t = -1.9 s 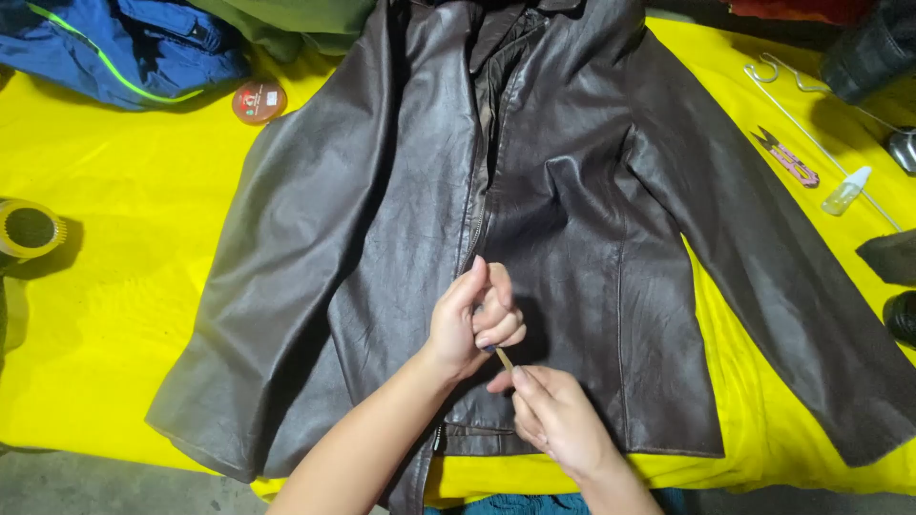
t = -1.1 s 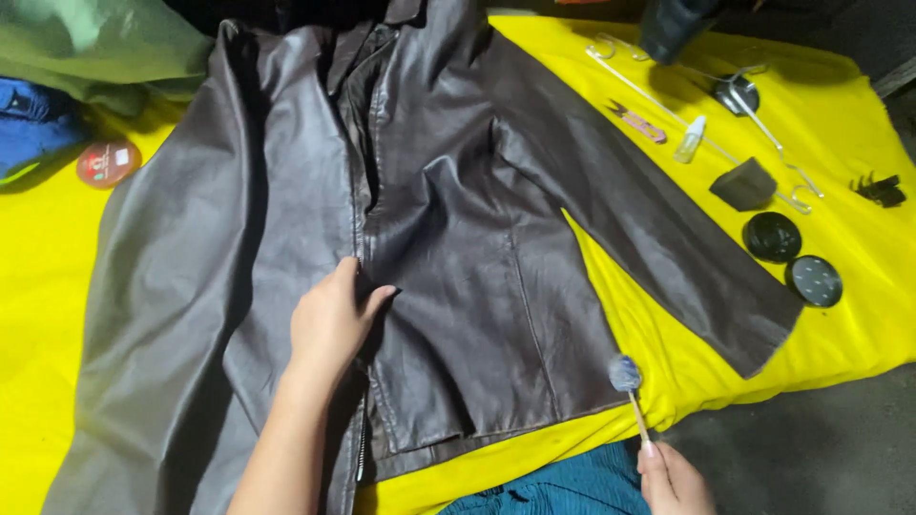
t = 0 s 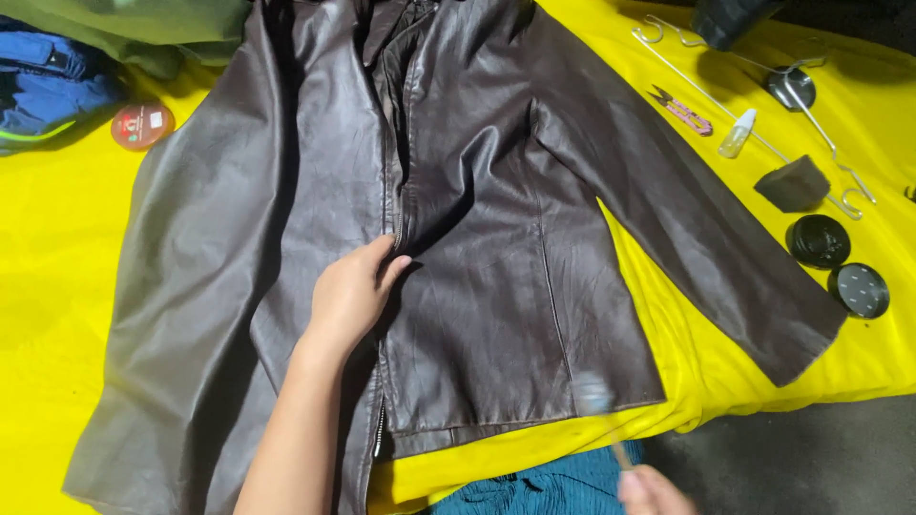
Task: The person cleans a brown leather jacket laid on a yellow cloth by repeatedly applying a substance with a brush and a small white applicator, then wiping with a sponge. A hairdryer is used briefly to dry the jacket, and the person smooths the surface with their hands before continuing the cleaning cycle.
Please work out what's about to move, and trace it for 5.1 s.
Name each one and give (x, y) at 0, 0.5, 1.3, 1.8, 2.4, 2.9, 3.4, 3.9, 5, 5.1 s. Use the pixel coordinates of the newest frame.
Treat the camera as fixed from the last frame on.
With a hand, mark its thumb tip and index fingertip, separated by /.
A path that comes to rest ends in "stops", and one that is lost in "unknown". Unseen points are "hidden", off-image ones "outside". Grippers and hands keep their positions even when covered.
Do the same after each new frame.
wooden-handled brush with blue-grey head: (613, 436) (482, 421) (536, 422) (538, 411) (530, 411) (513, 442) (675, 419) (480, 422) (766, 253) (759, 246)
left hand: (406, 260)/(385, 266) (396, 252)/(374, 244) (484, 318)/(468, 325) (500, 380)/(506, 367) (509, 394)/(501, 381) (482, 342)/(437, 313) (465, 391)/(437, 342) (453, 305)/(423, 312) (381, 246)/(372, 252) (379, 247)/(371, 251)
right hand: (624, 465)/(616, 481) (508, 451)/(513, 463) (560, 452)/(558, 464) (566, 442)/(566, 451) (541, 427)/(556, 441) (528, 466)/(523, 472) (680, 457)/(663, 473) (502, 457)/(505, 458) (804, 273)/(793, 274) (801, 264)/(796, 264)

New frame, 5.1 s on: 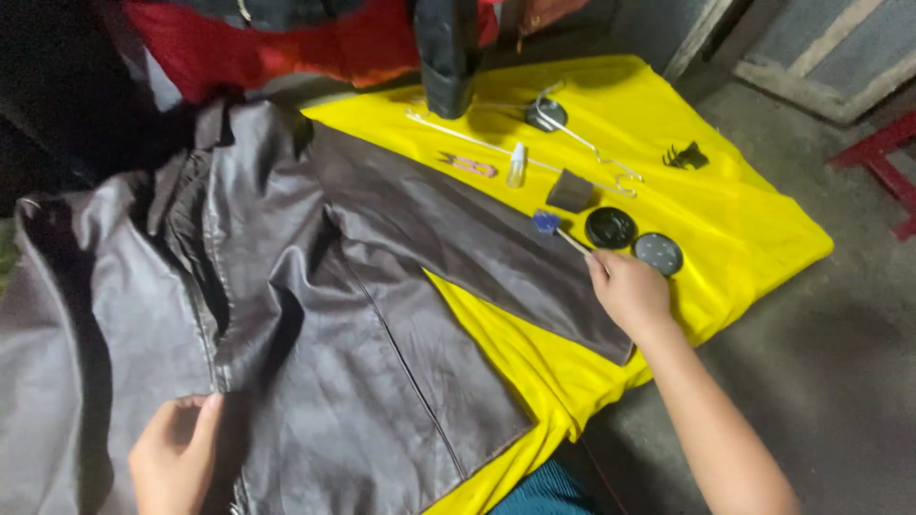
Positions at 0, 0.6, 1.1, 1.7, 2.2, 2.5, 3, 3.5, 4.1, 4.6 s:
dark sponge: (572, 192) (571, 185) (353, 424) (438, 418) (362, 462) (344, 507) (539, 374) outside (504, 436) (601, 249)
left hand: (217, 404)/(214, 409) (239, 412)/(224, 428) (261, 480)/(219, 488) (248, 477)/(217, 483) (252, 474)/(224, 478) (251, 478)/(223, 480) (250, 473)/(219, 489) (253, 473)/(227, 480) (253, 476)/(241, 482) (260, 470)/(267, 455)
right hand: (592, 260)/(596, 258) (566, 198)/(572, 163) (348, 434)/(342, 390) (426, 422)/(418, 395) (365, 474)/(362, 431) outside/(318, 495) (528, 387)/(533, 368) outside (494, 437)/(489, 426) (591, 254)/(609, 237)

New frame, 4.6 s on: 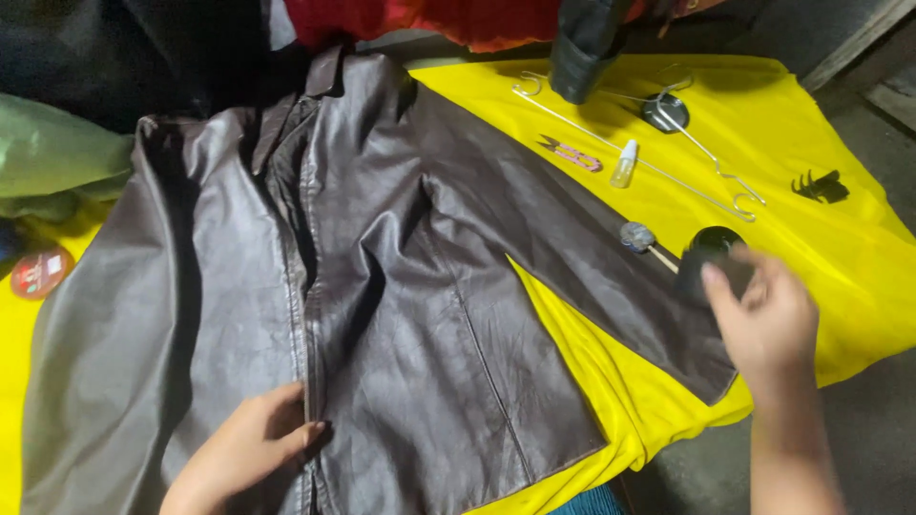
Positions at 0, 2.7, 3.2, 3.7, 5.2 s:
dark sponge: (713, 275) (689, 201) stops
small clear spray bottle with white top: (624, 163) (624, 163) (624, 163) (626, 153) (355, 490)
right hand: (705, 279)/(730, 264) (656, 258)/(667, 253) (651, 214)/(666, 205) (607, 157)/(639, 146) outside/(360, 486)

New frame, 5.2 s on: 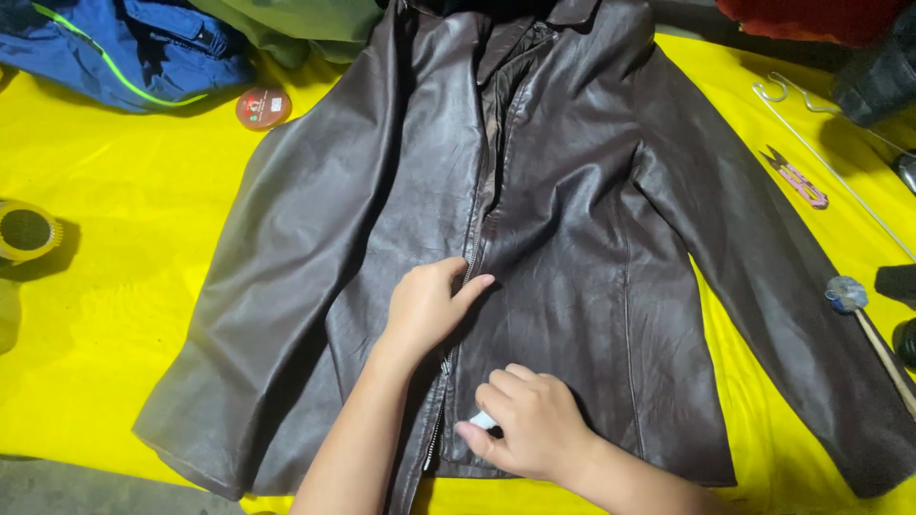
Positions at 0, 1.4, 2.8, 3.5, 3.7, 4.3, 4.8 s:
small clear spray bottle with white top: (490, 418) (765, 463) (608, 440) (740, 449) (685, 434) (493, 417) (675, 435)
right hand: (460, 427)/(501, 416) (736, 447)/(754, 461) (577, 431)/(600, 436) (708, 434)/(735, 446) (653, 420)/(681, 434) (471, 413)/(501, 410) (644, 423)/(674, 431)

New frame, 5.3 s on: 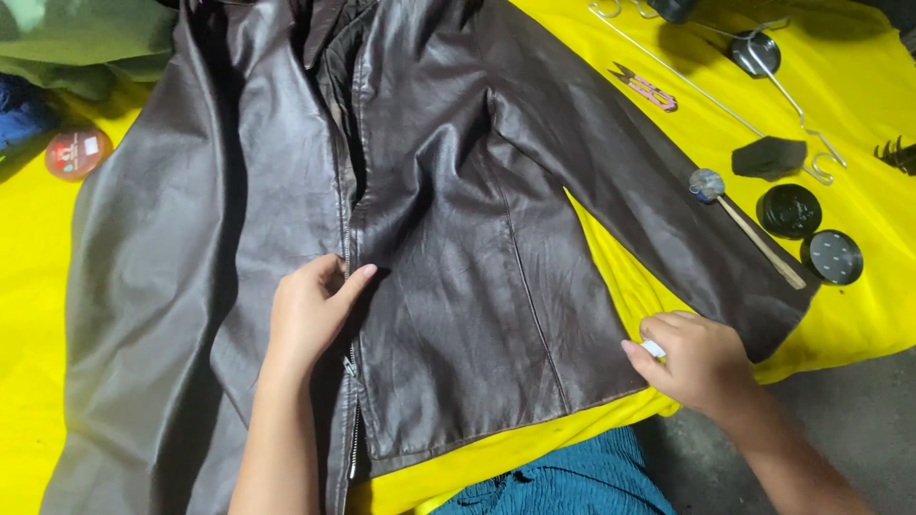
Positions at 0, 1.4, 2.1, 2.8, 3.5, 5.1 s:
wooden-handled brush with blue-grey head: (749, 229) (749, 229) (843, 232) (838, 234) (872, 225) (466, 415)
small clear spray bottle with white top: (658, 351) (723, 123) stops
right hand: (629, 347)/(649, 343) (743, 145)/(773, 122) (845, 263)/(856, 240) (845, 249)/(838, 245) (882, 246)/(874, 238) (519, 433)/(498, 414)

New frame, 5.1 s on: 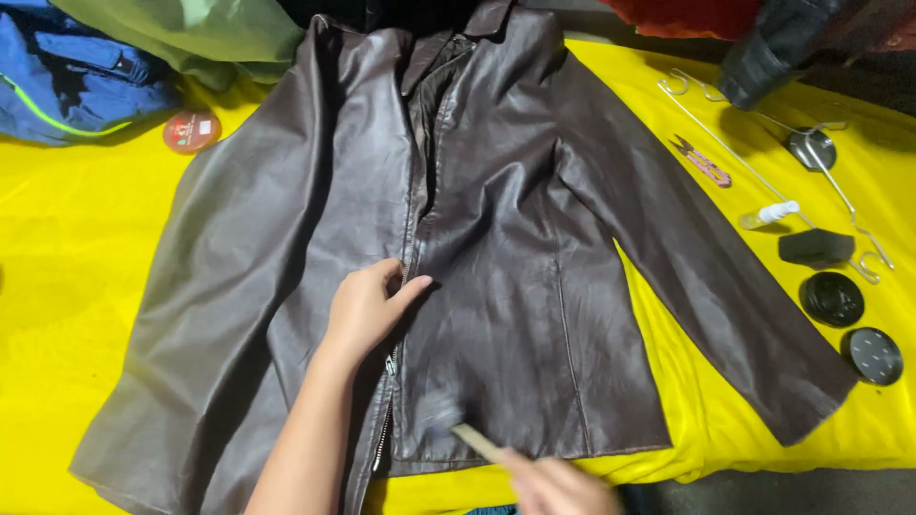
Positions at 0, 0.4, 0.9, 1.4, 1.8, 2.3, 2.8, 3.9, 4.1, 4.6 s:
wooden-handled brush with blue-grey head: (482, 445) (650, 445) (453, 464) (710, 477) (478, 479) (730, 499) (879, 334) (819, 294) stops
dark sponge: (816, 248) (816, 248) (816, 248) (816, 248) (816, 248) (816, 248) (816, 248) (831, 265) (726, 292) (420, 362)
right hand: (531, 475)/(513, 451) outside/(666, 469) (497, 493)/(479, 465) outside/(728, 509) (524, 503)/(507, 483) outside (865, 380)/(868, 357) (830, 273)/(827, 231) (710, 304)/(714, 245) (395, 388)/(401, 340)

